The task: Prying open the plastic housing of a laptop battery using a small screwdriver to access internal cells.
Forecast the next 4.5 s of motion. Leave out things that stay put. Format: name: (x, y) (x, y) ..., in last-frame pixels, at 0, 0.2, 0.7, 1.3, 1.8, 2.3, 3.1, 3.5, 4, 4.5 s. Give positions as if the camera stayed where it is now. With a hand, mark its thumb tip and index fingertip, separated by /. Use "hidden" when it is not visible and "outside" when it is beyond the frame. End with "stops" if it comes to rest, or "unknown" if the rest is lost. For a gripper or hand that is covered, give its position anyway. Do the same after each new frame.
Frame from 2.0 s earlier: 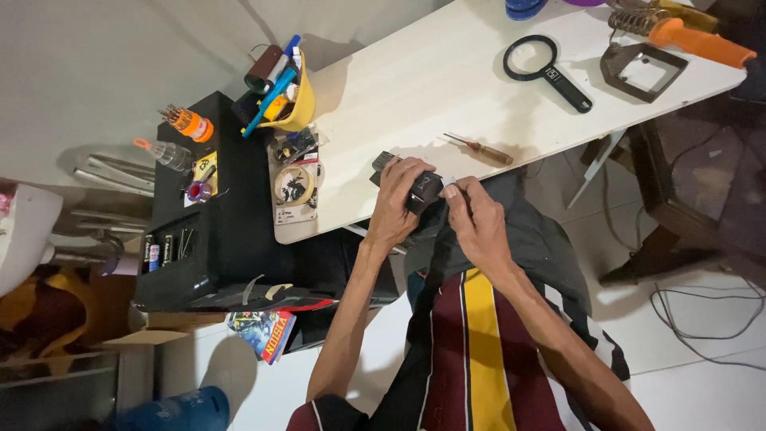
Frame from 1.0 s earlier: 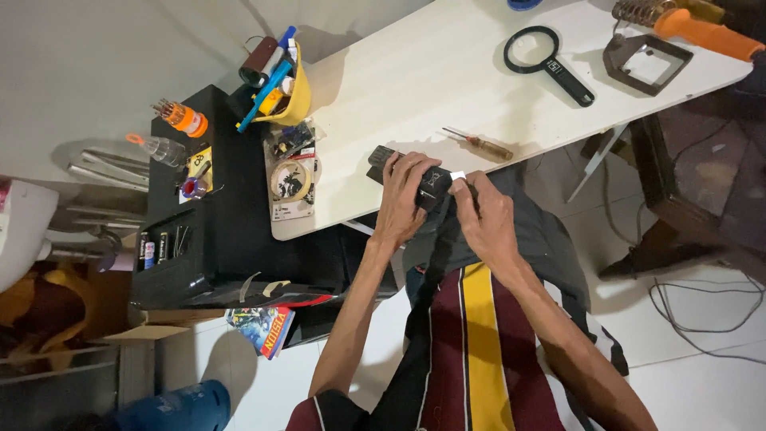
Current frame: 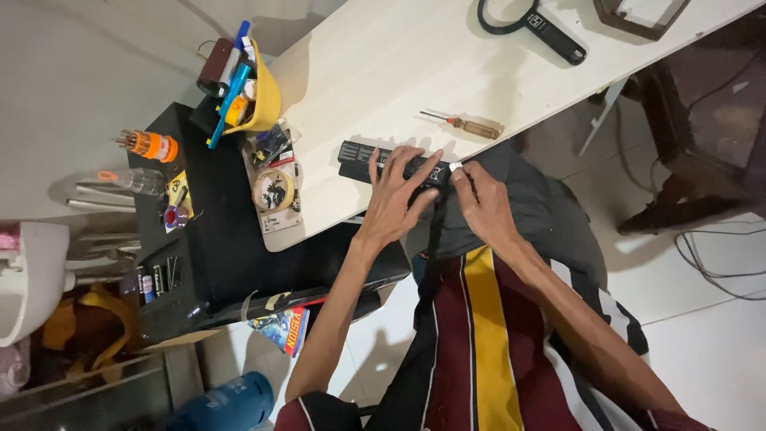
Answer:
right hand: (459, 172)/(453, 182) (456, 171)/(454, 187) (457, 167)/(454, 183) (451, 170)/(459, 158) (456, 172)/(461, 158) (458, 167)/(462, 155) (458, 169)/(464, 160) (456, 170)/(460, 162) stops

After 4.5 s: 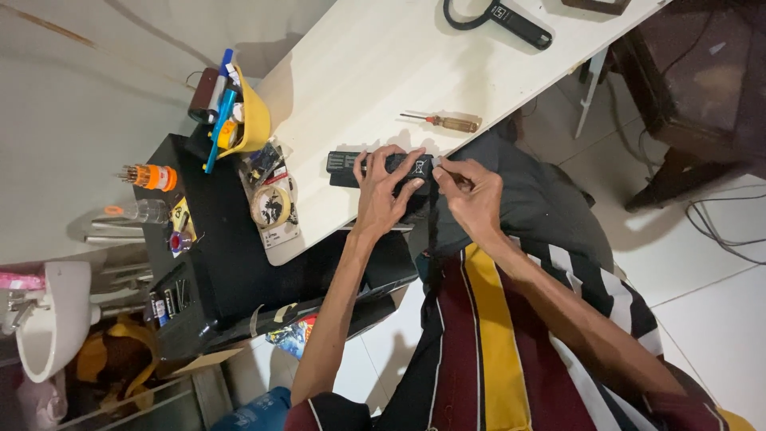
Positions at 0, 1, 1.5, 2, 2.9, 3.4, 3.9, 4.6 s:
black laptop battery: (379, 170) (380, 171) (376, 168) (371, 163) (367, 172) (365, 164) stops
small flat metal pry tool: (437, 162) (437, 161) (428, 160) (442, 149) (429, 160) (414, 164) (390, 159) (390, 160)
left hand: (422, 178)/(423, 149) (422, 180)/(422, 150) (401, 177)/(406, 151) (385, 149)/(398, 137) (403, 185)/(394, 155) (395, 169)/(390, 143) (384, 166)/(373, 141) (395, 171)/(378, 145)
right hand: (440, 169)/(442, 162) (443, 166)/(444, 154) (429, 163)/(430, 153) (446, 152)/(446, 141) (428, 165)/(431, 153) (419, 173)/(417, 162) (397, 164)/(396, 155) (397, 163)/(396, 152)

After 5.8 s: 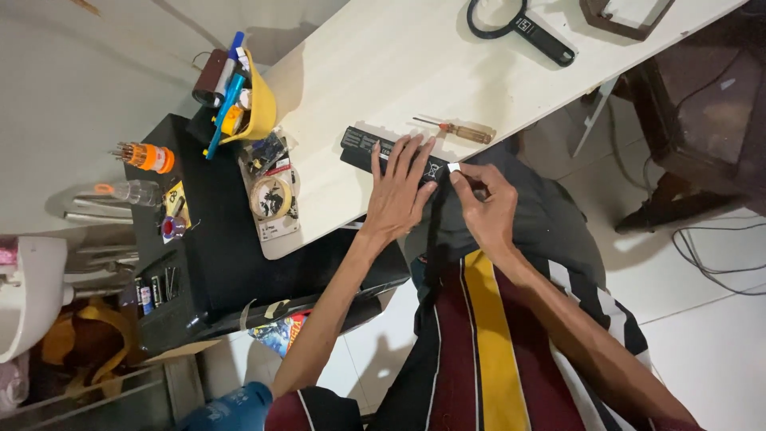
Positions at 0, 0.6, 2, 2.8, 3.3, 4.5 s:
right hand: (456, 173)/(461, 165) (452, 172)/(459, 168) (451, 175)/(452, 178) (448, 177)/(448, 179) (450, 171)/(454, 167) (451, 170)/(458, 161)

